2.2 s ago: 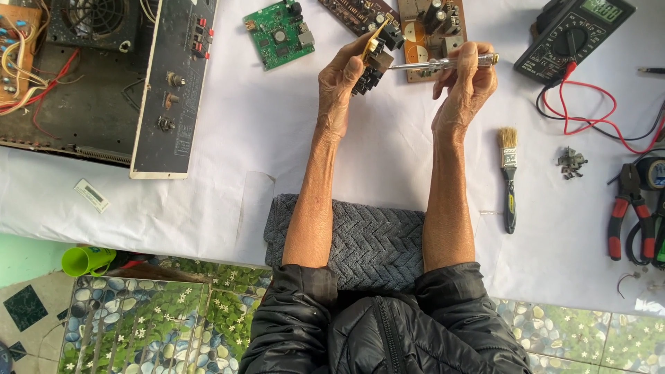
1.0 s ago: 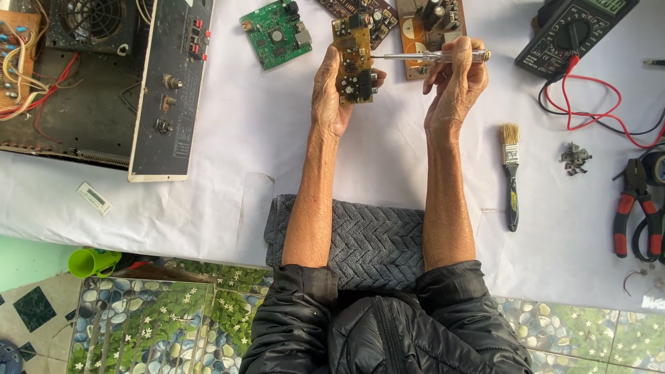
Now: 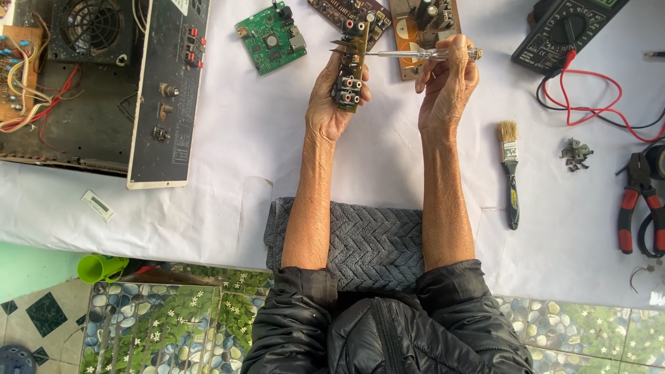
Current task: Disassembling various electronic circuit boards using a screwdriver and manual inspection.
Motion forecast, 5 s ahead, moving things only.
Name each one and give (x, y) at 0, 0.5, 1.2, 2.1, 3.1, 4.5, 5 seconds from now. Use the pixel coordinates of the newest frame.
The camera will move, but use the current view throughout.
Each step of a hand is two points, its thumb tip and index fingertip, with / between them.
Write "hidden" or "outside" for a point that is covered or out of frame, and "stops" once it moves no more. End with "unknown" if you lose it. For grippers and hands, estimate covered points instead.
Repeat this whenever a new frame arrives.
left hand: (336, 55)/(351, 48) (336, 55)/(351, 40) (338, 54)/(349, 32) (332, 48)/(361, 37) (336, 50)/(353, 27) (342, 56)/(339, 25) (346, 58)/(340, 26)

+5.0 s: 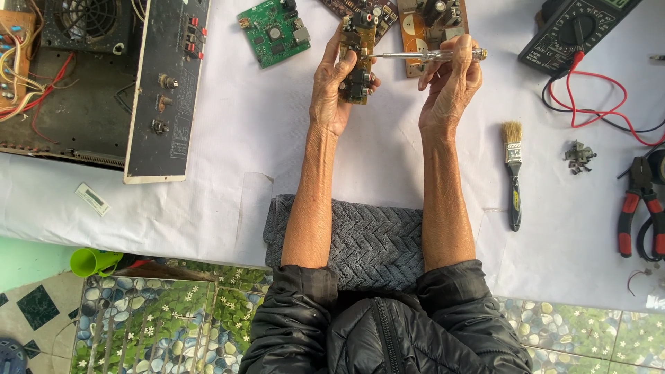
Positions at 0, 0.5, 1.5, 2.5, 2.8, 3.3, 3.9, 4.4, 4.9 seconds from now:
left hand: (353, 55)/(347, 22) (352, 55)/(350, 23) (349, 53)/(362, 39) (343, 50)/(355, 32) (344, 51)/(350, 25) (353, 59)/(346, 25) (329, 46)/(335, 18) (332, 44)/(348, 32) (329, 44)/(341, 25)

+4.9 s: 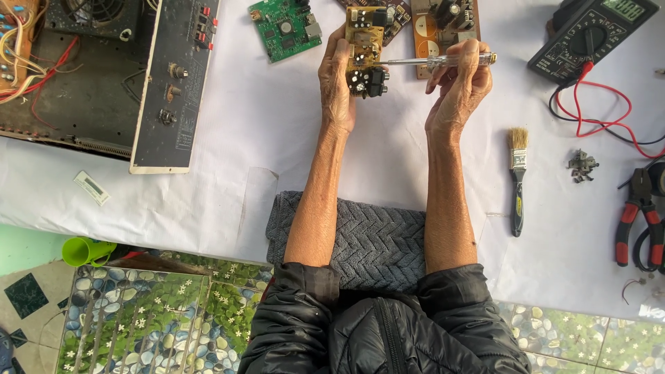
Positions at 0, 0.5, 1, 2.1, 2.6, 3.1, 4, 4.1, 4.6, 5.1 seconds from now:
yellow-brown circuit board with RCA jacks: (367, 50) (370, 51) (375, 55) (370, 53) (362, 56) (361, 57) (347, 51) (345, 50) (346, 50) (369, 42)
left hand: (344, 40)/(357, 21) (348, 43)/(361, 25) (353, 45)/(368, 29) (346, 40)/(364, 25) (342, 45)/(358, 36) (343, 45)/(358, 37) (328, 45)/(336, 30) (325, 48)/(335, 29) (328, 43)/(337, 27) (380, 61)/(359, 14)

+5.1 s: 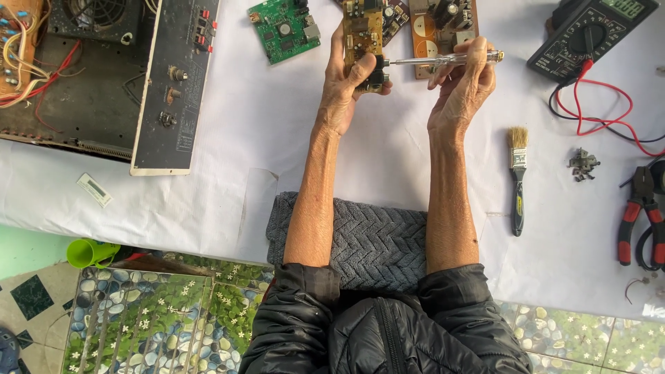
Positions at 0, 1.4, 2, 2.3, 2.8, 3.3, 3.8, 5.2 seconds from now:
yellow-brown circuit board with RCA jacks: (365, 44) (360, 39) (352, 38) stops
left hand: (376, 62)/(355, 16) (370, 58)/(347, 17) (354, 53)/(339, 20) (351, 53)/(340, 23) (354, 54)/(340, 22) (358, 54)/(337, 21) (361, 56)/(338, 21) (344, 47)/(333, 14)
right hand: (479, 43)/(457, 56) (462, 43)/(450, 50) (466, 43)/(454, 56) (462, 44)/(451, 56) (458, 43)/(445, 57) (453, 43)/(440, 54) (453, 42)/(436, 53) (470, 43)/(452, 56)

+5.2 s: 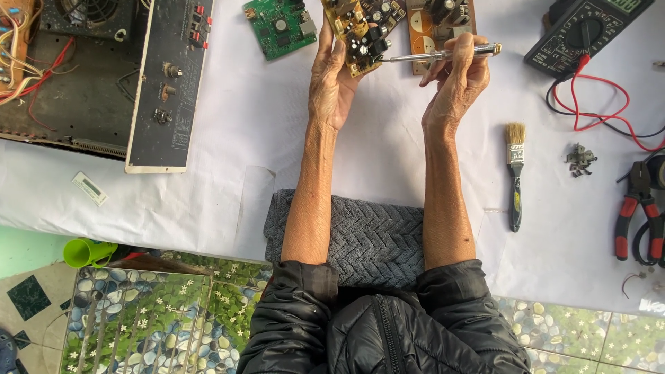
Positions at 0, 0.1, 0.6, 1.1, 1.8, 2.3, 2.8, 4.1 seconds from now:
yellow-brown circuit board with RCA jacks: (352, 33) (352, 33) (349, 32) (348, 30) (338, 26) (336, 29) (333, 27) (338, 29)
clear-handled tester screwdriver: (439, 55) (439, 55) (442, 56) (430, 57) (426, 57) (428, 58) (423, 57) (418, 58)
left hand: (341, 42)/(330, 9) (338, 42)/(330, 9) (338, 44)/(324, 10) (338, 45)/(321, 15) (329, 44)/(306, 14) (329, 46)/(307, 8) (326, 46)/(310, 16) (332, 45)/(314, 11)
right hand: (468, 37)/(450, 51) (469, 37)/(452, 50) (470, 39)/(452, 53) (455, 41)/(440, 55) (448, 46)/(432, 54) (454, 44)/(437, 58) (452, 43)/(435, 58) (440, 45)/(425, 58)

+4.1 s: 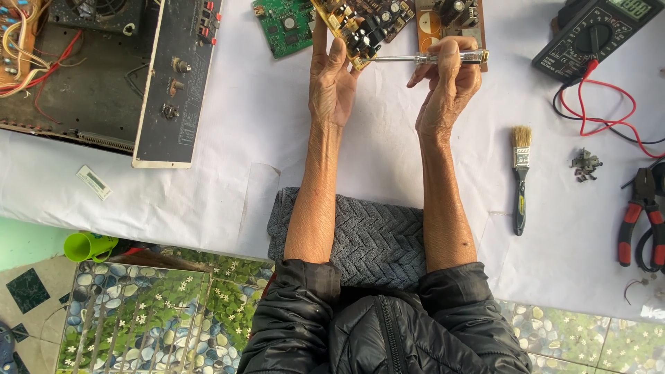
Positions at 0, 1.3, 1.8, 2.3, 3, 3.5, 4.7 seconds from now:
yellow-brown circuit board with RCA jacks: (348, 27) (361, 33) (367, 33) (367, 33) (365, 32) (366, 33) (360, 33)
clear-handled tester screwdriver: (428, 58) (431, 60) (433, 56) (437, 58) (444, 51) (438, 53) (429, 58)
left hand: (341, 43)/(324, 8) (355, 41)/(341, 6) (363, 43)/(348, 4) (364, 41)/(350, 4) (358, 38)/(346, 6) (359, 38)/(349, 5) (348, 42)/(337, 10)
right hand: (452, 45)/(435, 58) (449, 48)/(432, 61) (455, 35)/(438, 52) (461, 40)/(444, 57) (472, 36)/(453, 50) (466, 38)/(453, 51) (449, 44)/(432, 57)

